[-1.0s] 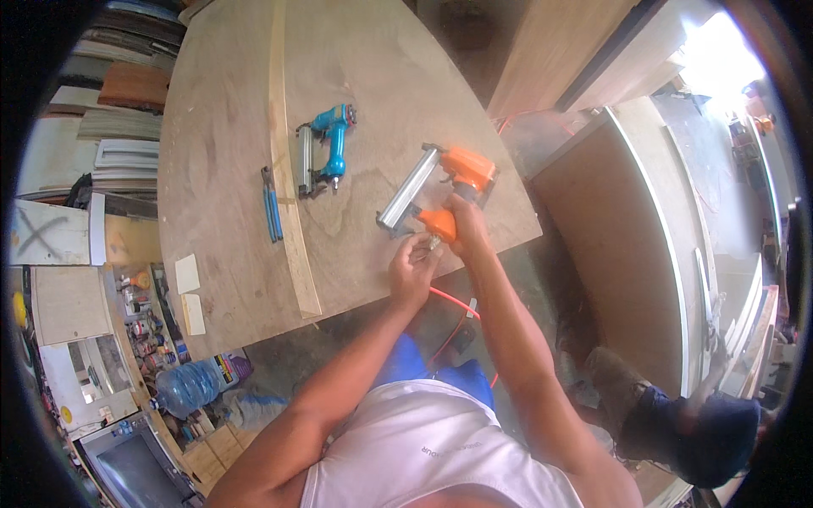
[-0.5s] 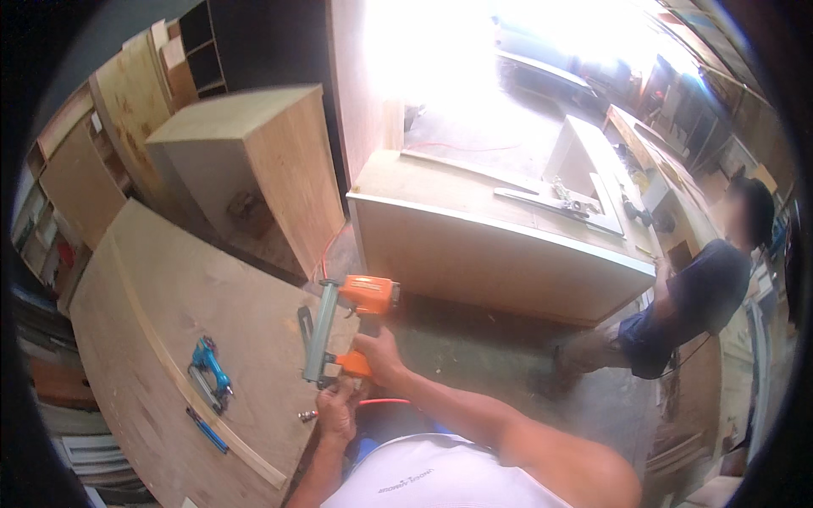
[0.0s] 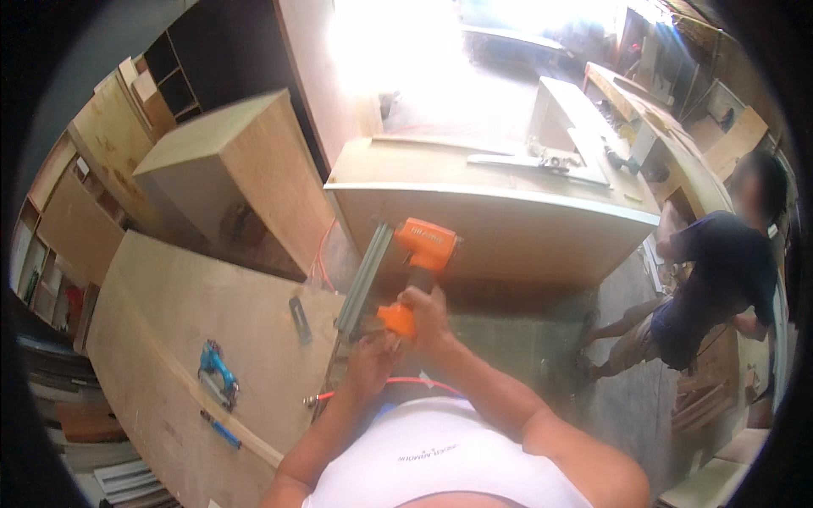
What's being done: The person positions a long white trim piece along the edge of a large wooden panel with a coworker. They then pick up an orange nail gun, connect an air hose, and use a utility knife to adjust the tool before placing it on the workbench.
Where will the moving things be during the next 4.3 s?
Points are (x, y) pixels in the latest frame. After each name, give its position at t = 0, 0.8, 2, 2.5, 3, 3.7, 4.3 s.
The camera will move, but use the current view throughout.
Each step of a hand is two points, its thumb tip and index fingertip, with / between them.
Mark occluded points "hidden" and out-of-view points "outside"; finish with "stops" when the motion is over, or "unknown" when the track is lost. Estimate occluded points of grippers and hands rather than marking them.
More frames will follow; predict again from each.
orange nail gun: (404, 273) (398, 265) (394, 271) (386, 279) (343, 328) (268, 345) (273, 342)
left hand: (387, 334)/(390, 331) (382, 334)/(385, 329) (399, 341)/(397, 325) (395, 351)/(389, 332) (367, 382)/(368, 373) (270, 389)/(260, 384) (283, 364)/(278, 355)
right hand: (404, 295)/(409, 286) (399, 289)/(406, 279) (403, 286)/(406, 287) (397, 293)/(396, 296) (355, 335)/(356, 334) (282, 348)/(289, 346) (321, 331)/(331, 322)

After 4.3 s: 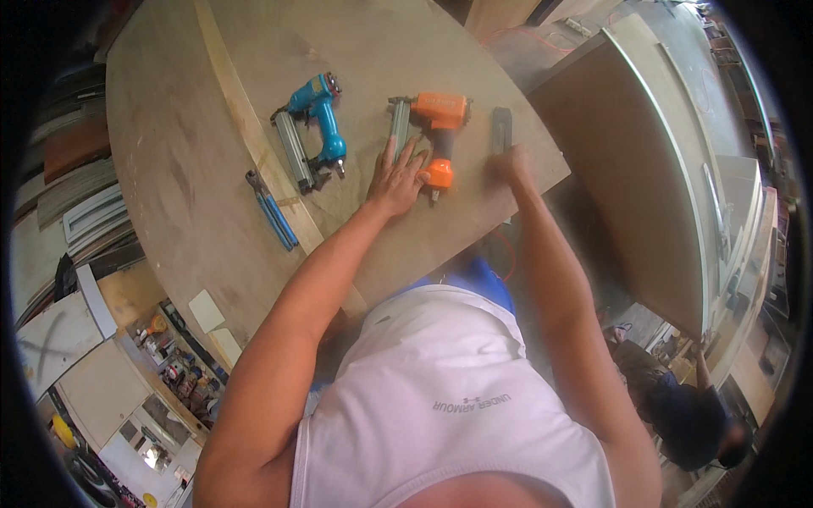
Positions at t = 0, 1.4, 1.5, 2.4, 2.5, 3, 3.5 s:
flat dark metal blade: (502, 135) (480, 198) stops
right hand: (493, 160)/(508, 157) (458, 201)/(457, 195) stops

